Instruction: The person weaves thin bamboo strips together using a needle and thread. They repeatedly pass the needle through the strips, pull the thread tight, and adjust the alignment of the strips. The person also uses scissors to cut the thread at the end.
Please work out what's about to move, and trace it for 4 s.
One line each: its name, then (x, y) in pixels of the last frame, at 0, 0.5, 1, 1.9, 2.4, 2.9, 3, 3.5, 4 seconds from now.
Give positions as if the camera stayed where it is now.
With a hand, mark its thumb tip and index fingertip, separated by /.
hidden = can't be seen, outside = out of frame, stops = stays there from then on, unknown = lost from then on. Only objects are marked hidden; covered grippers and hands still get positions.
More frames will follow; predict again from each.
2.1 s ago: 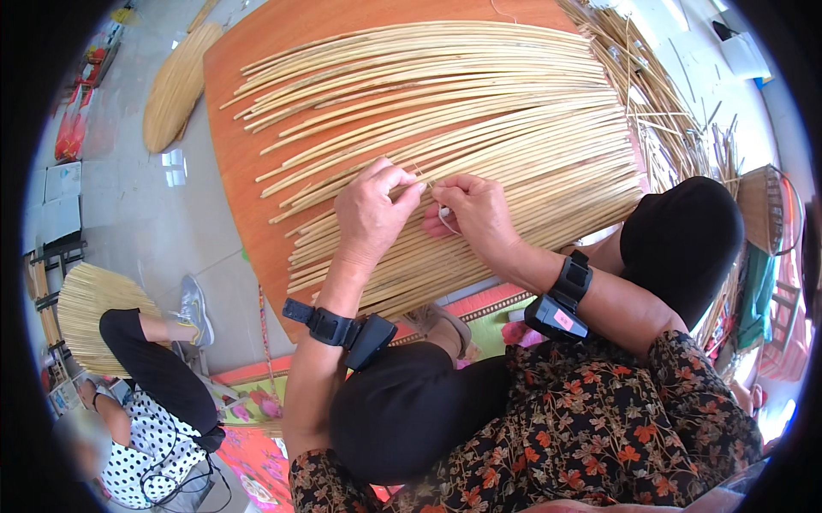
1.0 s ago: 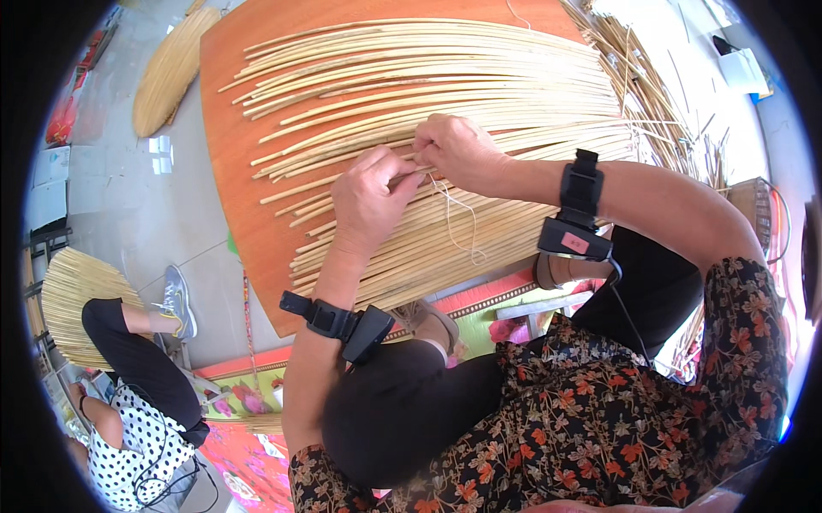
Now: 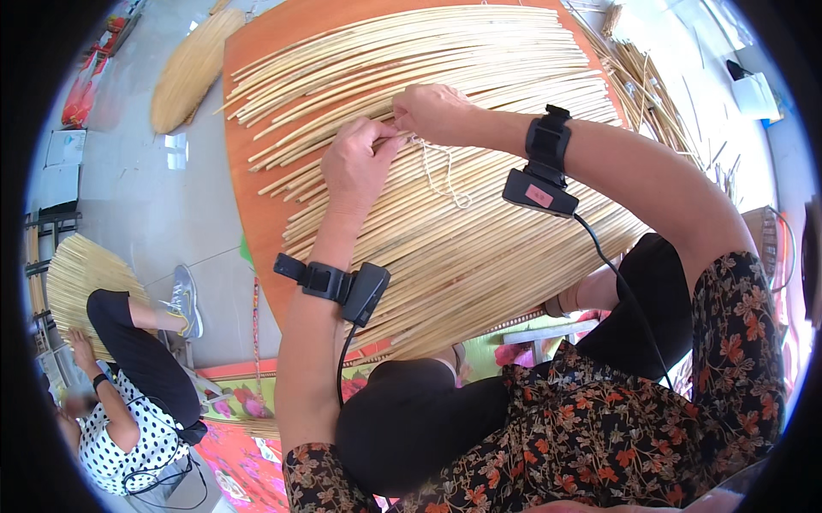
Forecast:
needle with white thread: (433, 162) (427, 149) (438, 161) (437, 156) (441, 166) (442, 163) (445, 162) (444, 156) (449, 168)
left hand: (403, 141)/(392, 139) (398, 138)/(387, 138) (402, 135)/(392, 136) (402, 141)/(393, 142) (398, 144)/(391, 142) (401, 143)/(389, 142) (403, 144)/(392, 143) (402, 144)/(393, 139) (366, 189)/(356, 166)
right hand: (399, 123)/(405, 121) (389, 117)/(396, 116) (394, 120)/(396, 110) (398, 127)/(402, 122) (390, 131)/(389, 118) (395, 136)/(397, 126) (395, 135)/(397, 126) (394, 125)/(393, 116) (526, 70)/(523, 67)

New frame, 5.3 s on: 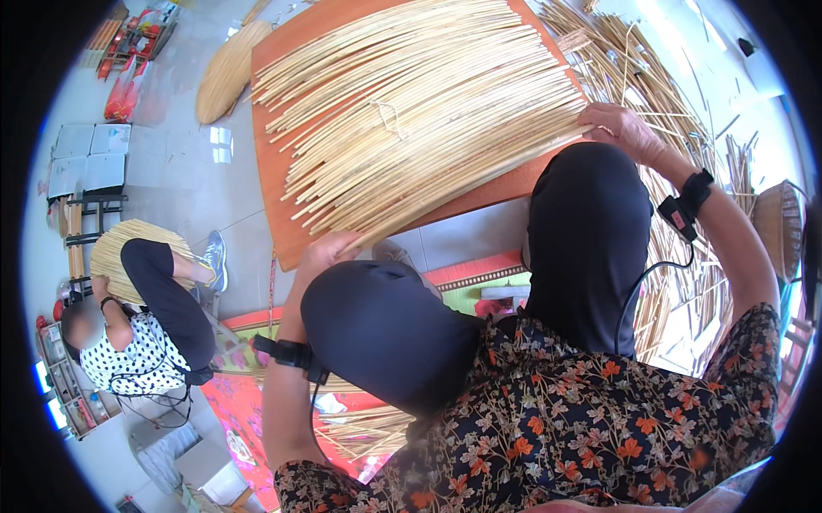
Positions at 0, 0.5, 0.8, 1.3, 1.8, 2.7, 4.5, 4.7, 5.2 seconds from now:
mat of thin bamboo strips: (411, 113) (400, 111) (405, 118) (401, 122) (403, 128) (393, 111) (403, 114) stops
needle with white thread: (387, 115) (387, 115) (387, 115) (387, 115) (387, 115) (387, 115) (376, 116) (375, 115) (349, 59)
left hand: (355, 253)/(357, 238) (369, 247)/(367, 210) (360, 247)/(364, 218) (364, 215)/(380, 198) (370, 210)/(386, 197) (355, 145)/(359, 136) (379, 126)/(374, 122) (380, 124)/(376, 120) (377, 120)/(376, 118)
right hand: (587, 137)/(582, 124) (551, 147)/(529, 115) (560, 163)/(542, 135) (455, 118)/(455, 116) (445, 180)/(434, 180) (399, 94)/(402, 102) (363, 80)/(369, 84) (353, 87)/(361, 94) (327, 29)/(327, 24)

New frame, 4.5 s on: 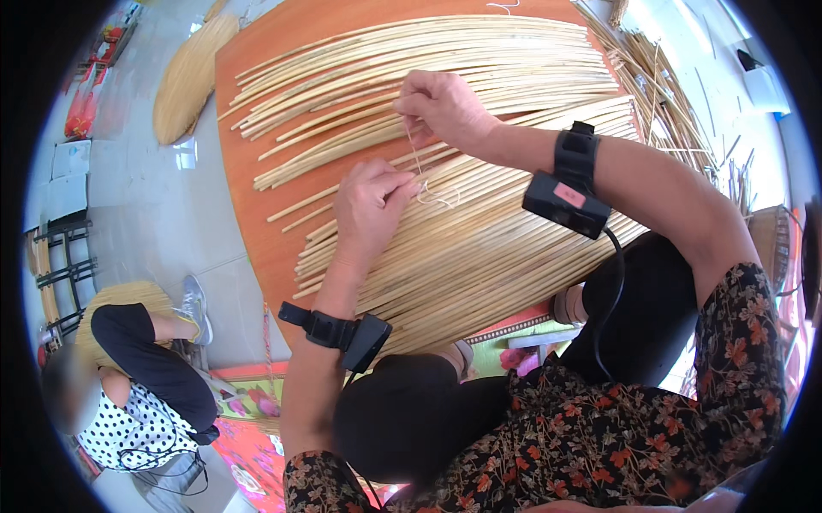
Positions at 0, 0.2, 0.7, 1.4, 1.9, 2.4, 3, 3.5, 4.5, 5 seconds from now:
mat of thin bamboo strips: (450, 173) (445, 176) (449, 171) (446, 165) (442, 162) (443, 157) (446, 149) (444, 147) (455, 140) (445, 148)
needle with white thread: (425, 183) (431, 189) (407, 111) (419, 93) (416, 91) (406, 84) (475, 132) stops
left hand: (415, 184)/(407, 176) (418, 182)/(411, 175) (414, 176)/(409, 171) (409, 192)/(414, 178) (412, 225)/(420, 206) (411, 208)/(412, 199) (386, 167)/(383, 144) (381, 162)/(380, 144) (373, 141)/(372, 134) (377, 150)/(378, 142)
right hand: (395, 119)/(403, 126) (386, 133)/(397, 143) (357, 46)/(357, 37) (413, 11)/(403, 7) (403, 6)/(397, 3) (348, 15)/(357, 2) (543, 159)/(554, 152) (535, 152)/(548, 149) (525, 138)/(533, 137) (527, 136)/(531, 134)

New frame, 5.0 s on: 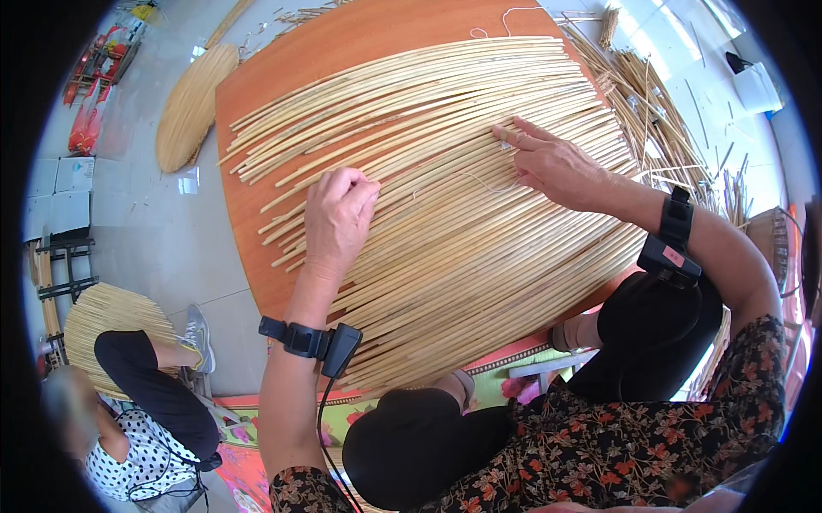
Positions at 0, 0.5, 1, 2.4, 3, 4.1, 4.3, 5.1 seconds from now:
needle with white thread: (470, 176) (470, 177) (471, 179) (491, 184) (450, 248) (436, 217) stops
left hand: (374, 195)/(375, 187) (378, 220)/(378, 214) (372, 217)/(373, 209) (408, 197)/(396, 204) (407, 197)/(395, 204) unknown
right hand: (519, 175)/(523, 172) (521, 175)/(527, 171) (520, 174)/(526, 169) (525, 164)/(537, 163) (472, 321)/(482, 329) (433, 218)/(445, 219) (435, 217)/(445, 217) (443, 215)/(444, 219)

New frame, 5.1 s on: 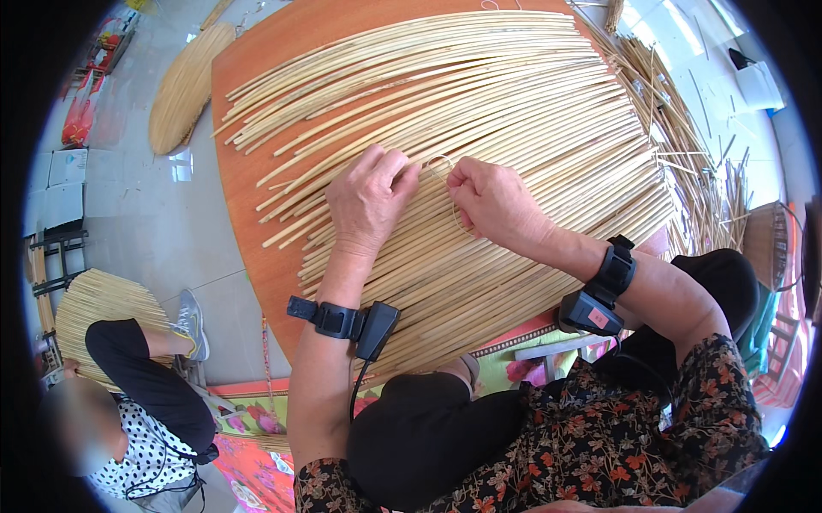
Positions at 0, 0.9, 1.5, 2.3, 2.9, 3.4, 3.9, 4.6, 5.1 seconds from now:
right hand: (453, 185)/(454, 189) (453, 186)/(453, 193) (448, 183)/(445, 194) (436, 177)/(432, 185) (440, 175)/(437, 184) (444, 178)/(439, 190) (459, 210)/(456, 219) (450, 197)/(448, 208) (450, 196)/(448, 205)

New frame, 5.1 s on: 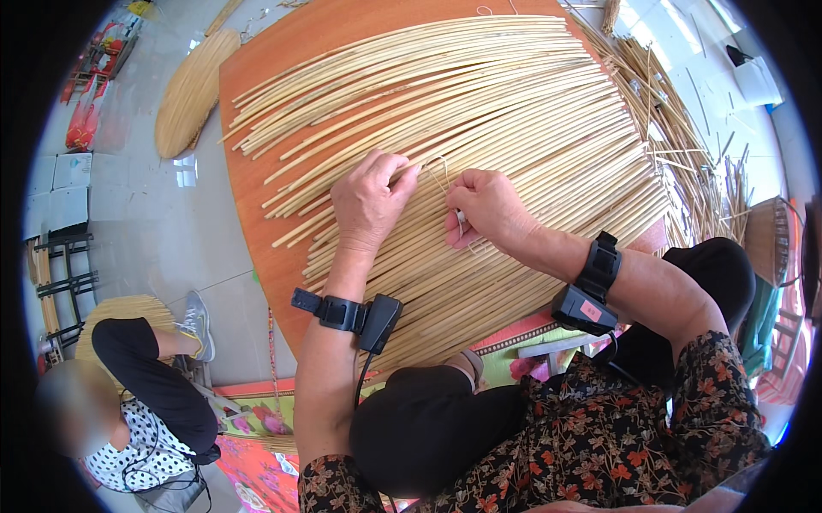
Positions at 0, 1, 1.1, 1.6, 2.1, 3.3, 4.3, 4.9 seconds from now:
needle with white thread: (447, 190) (447, 190) (447, 190) (447, 190) (448, 189) (441, 186) (436, 180) (431, 172)
right hand: (450, 197)/(448, 205) (451, 197)/(447, 205) (451, 197)/(447, 205) (450, 197)/(447, 206) (449, 191)/(447, 201) (439, 177)/(437, 186) (436, 174)/(434, 180) (434, 164)/(430, 175)

